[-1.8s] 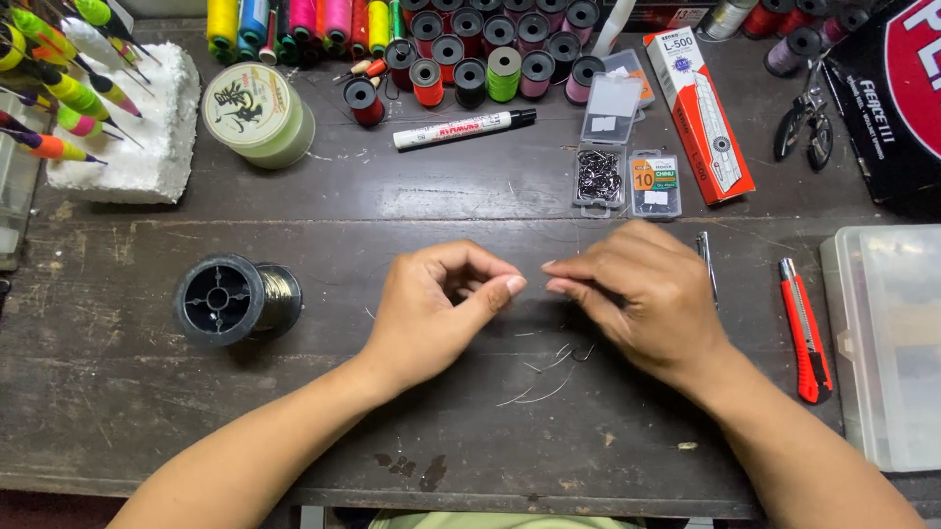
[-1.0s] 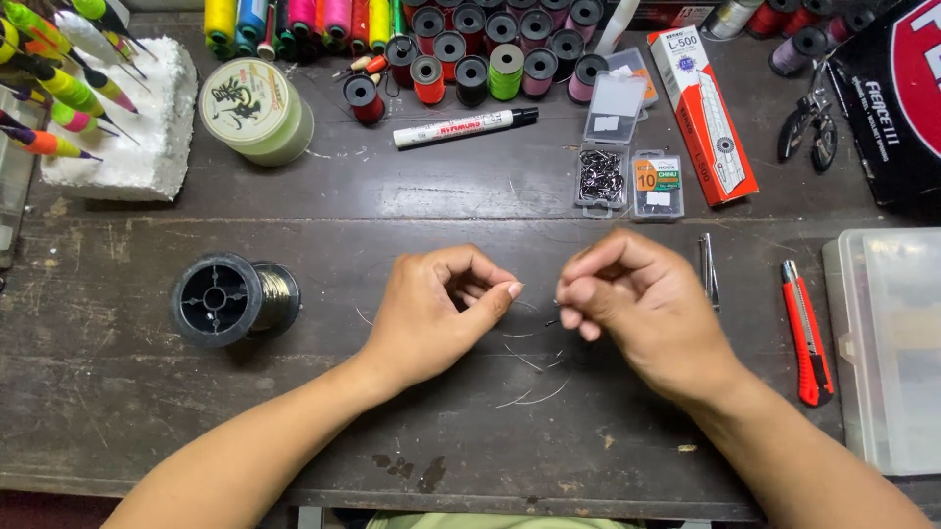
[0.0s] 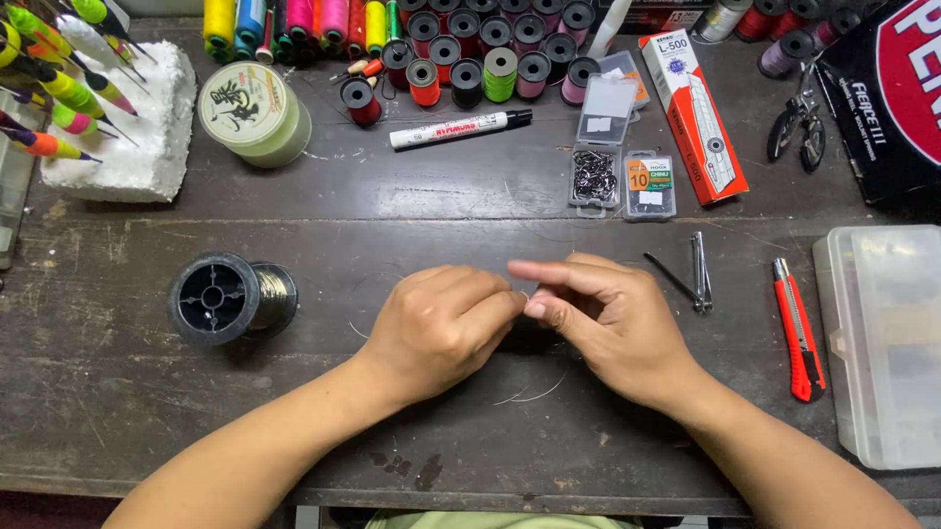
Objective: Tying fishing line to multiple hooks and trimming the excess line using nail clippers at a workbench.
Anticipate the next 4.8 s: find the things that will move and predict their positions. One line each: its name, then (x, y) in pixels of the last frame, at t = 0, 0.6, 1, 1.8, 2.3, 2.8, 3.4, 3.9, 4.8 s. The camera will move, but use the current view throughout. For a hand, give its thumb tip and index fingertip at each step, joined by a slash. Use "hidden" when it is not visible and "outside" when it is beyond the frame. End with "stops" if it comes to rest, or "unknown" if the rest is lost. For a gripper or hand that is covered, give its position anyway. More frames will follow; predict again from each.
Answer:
thin clear fishing line: (526, 297) (553, 281) (535, 287) (531, 301) (528, 303) (526, 302) (545, 287) (532, 304) (530, 296)
right hand: (529, 303)/(514, 265) (640, 222)/(648, 231) (560, 277)/(558, 267) (546, 314)/(552, 270) (535, 310)/(541, 276) (527, 313)/(511, 282) (620, 233)/(631, 237) (547, 305)/(544, 287) (552, 304)/(558, 269)

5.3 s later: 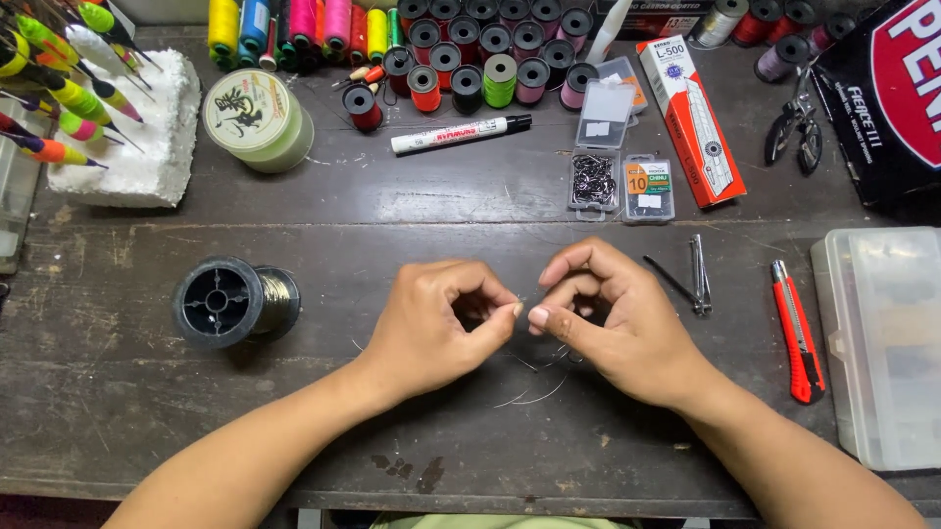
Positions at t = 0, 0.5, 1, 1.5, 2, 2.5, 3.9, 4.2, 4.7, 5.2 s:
thin clear fishing line: (525, 306) (526, 307) (552, 289) (539, 308) (538, 298) (551, 287) (573, 251) (574, 233) (508, 285) (539, 296)
left hand: (515, 309)/(509, 317) (519, 314)/(512, 318) (517, 304)/(511, 312) (518, 310)/(513, 317) (528, 313)/(528, 308) (517, 304)/(528, 302) (502, 281)/(514, 283) (486, 254)/(500, 258) (498, 272)/(511, 274) (513, 295)/(519, 286)
right hand: (537, 313)/(545, 286) (531, 315)/(521, 296) (638, 229)/(643, 237) (566, 303)/(563, 294) (561, 287)/(551, 283) (576, 261)/(575, 267) (640, 209)/(644, 213) (675, 179)/(673, 191) (500, 305)/(498, 300) (560, 282)/(555, 299)

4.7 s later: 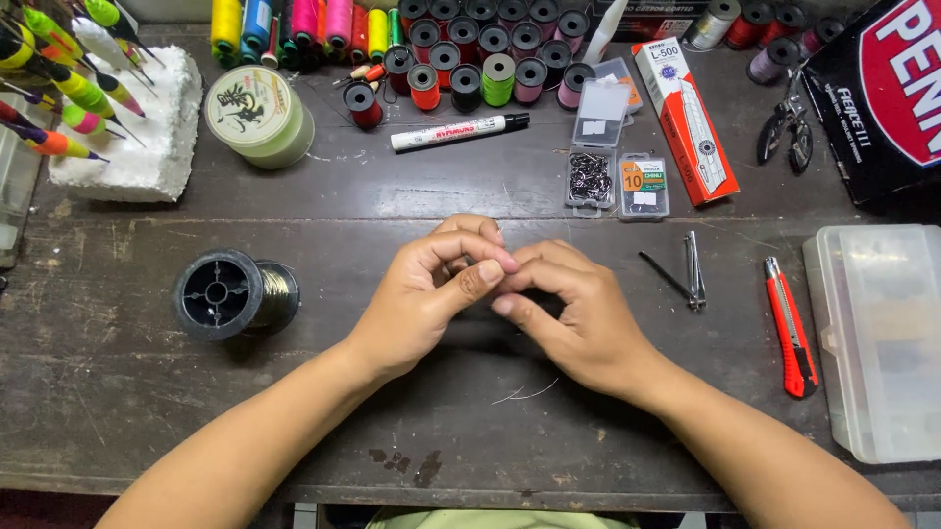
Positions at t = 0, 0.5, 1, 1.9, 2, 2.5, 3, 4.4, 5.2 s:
thin clear fishing line: (507, 279) (538, 290) (537, 252) (544, 277) (520, 272) (524, 306) (522, 309) (525, 322) (532, 318)
left hand: (498, 266)/(511, 268) (512, 289)/(518, 280) (450, 236)/(466, 259) (451, 322)/(469, 332) (493, 351)/(490, 349) (510, 317)/(512, 325) (493, 295)/(496, 299) (530, 326)/(510, 325) (514, 294)/(518, 255)
right hand: (500, 298)/(498, 294) (558, 276)/(554, 293) (616, 245)/(626, 264) (598, 235)/(599, 236) (572, 258)/(575, 257) (539, 306)/(530, 301) (553, 337)/(541, 355) (528, 311)/(528, 324) (544, 301)/(550, 320)

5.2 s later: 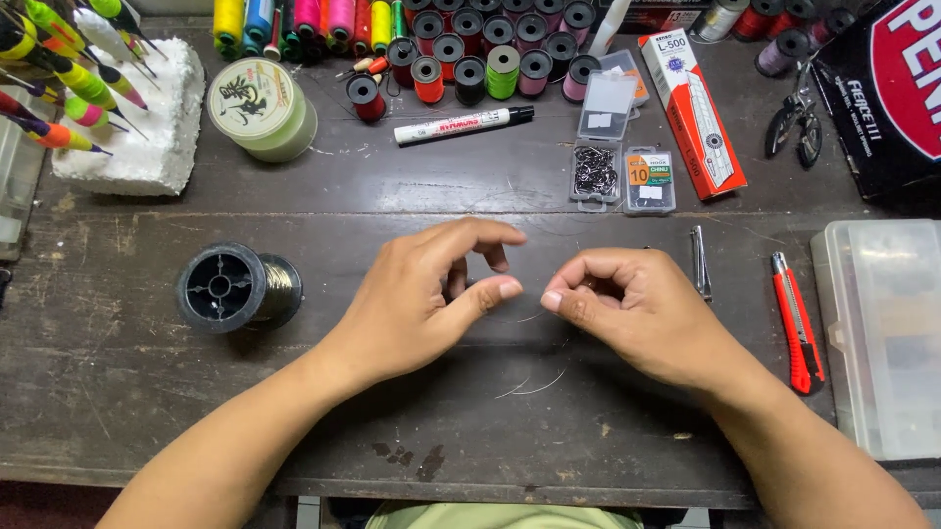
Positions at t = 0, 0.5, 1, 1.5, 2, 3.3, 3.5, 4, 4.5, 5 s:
thin clear fishing line: (534, 312) (529, 319) (532, 310) (524, 292) (533, 294) (529, 285) (535, 285) (527, 291) (526, 289) (535, 295)
left hand: (516, 287)/(520, 248) (547, 349)/(531, 300) (532, 313)/(524, 308) (518, 291)/(509, 294) (517, 294)/(521, 295) (506, 277)/(521, 276) (512, 280)/(528, 283) (519, 282)/(517, 292) (509, 277)/(519, 278) (517, 288)/(529, 294)
right hand: (546, 295)/(552, 314) (538, 309)/(544, 329) (536, 302)/(537, 308) (531, 293)/(529, 283) (541, 285)/(541, 298) (543, 289)/(539, 291) (542, 279)/(535, 290) (534, 290)/(529, 276) (536, 293)/(531, 294) (536, 292)/(528, 266)

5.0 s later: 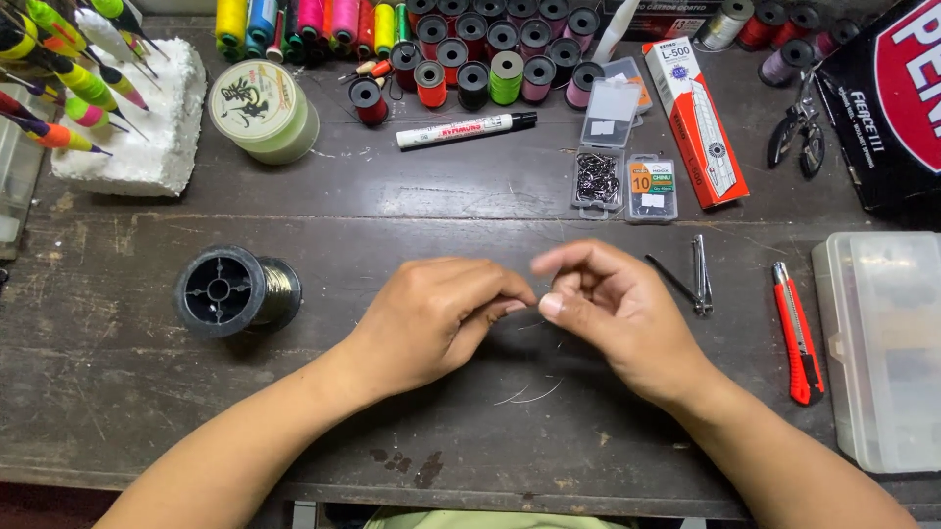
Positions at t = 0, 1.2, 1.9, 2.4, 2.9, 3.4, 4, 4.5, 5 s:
right hand: (538, 299)/(530, 272) (547, 297)/(534, 300) (533, 298)/(531, 289) (538, 293)/(531, 300) (542, 295)/(533, 306) (538, 300)/(535, 286) (538, 304)/(531, 293) (538, 292)/(529, 296) (540, 296)/(535, 288)

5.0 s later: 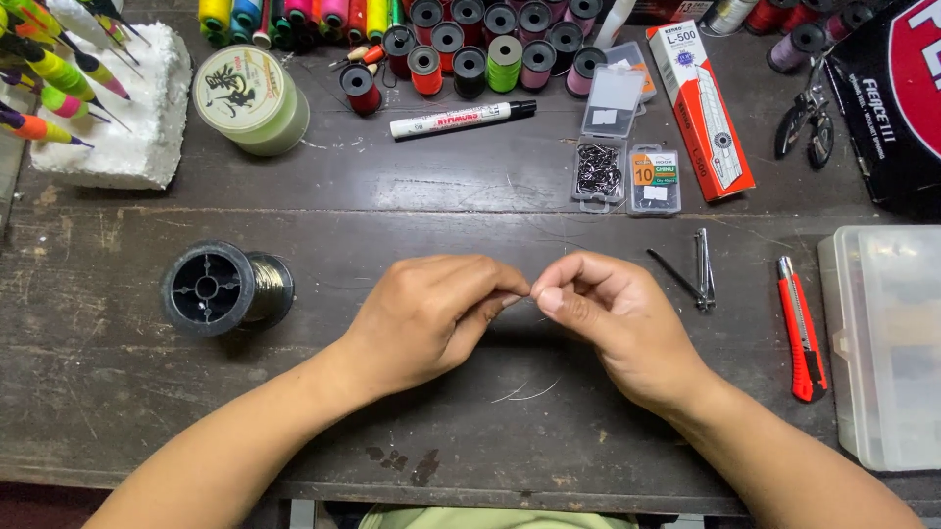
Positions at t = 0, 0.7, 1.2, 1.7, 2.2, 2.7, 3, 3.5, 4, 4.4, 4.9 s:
left hand: (512, 289)/(527, 289) (512, 297)/(518, 300) (512, 299)/(521, 302) (511, 299)/(520, 304) (503, 296)/(525, 294) (509, 289)/(527, 284) (515, 296)/(527, 297) (513, 301)/(519, 299) (513, 297)/(521, 298) (522, 299)/(535, 289) (526, 301)/(536, 292)
right hand: (538, 293)/(534, 284) (535, 290)/(526, 278) (527, 304)/(521, 275) (535, 302)/(531, 280) (541, 299)/(532, 304) (535, 299)/(533, 271) (539, 293)/(533, 277) (540, 298)/(538, 287) (538, 315)/(537, 310) (558, 308)/(544, 311) (547, 302)/(544, 305)

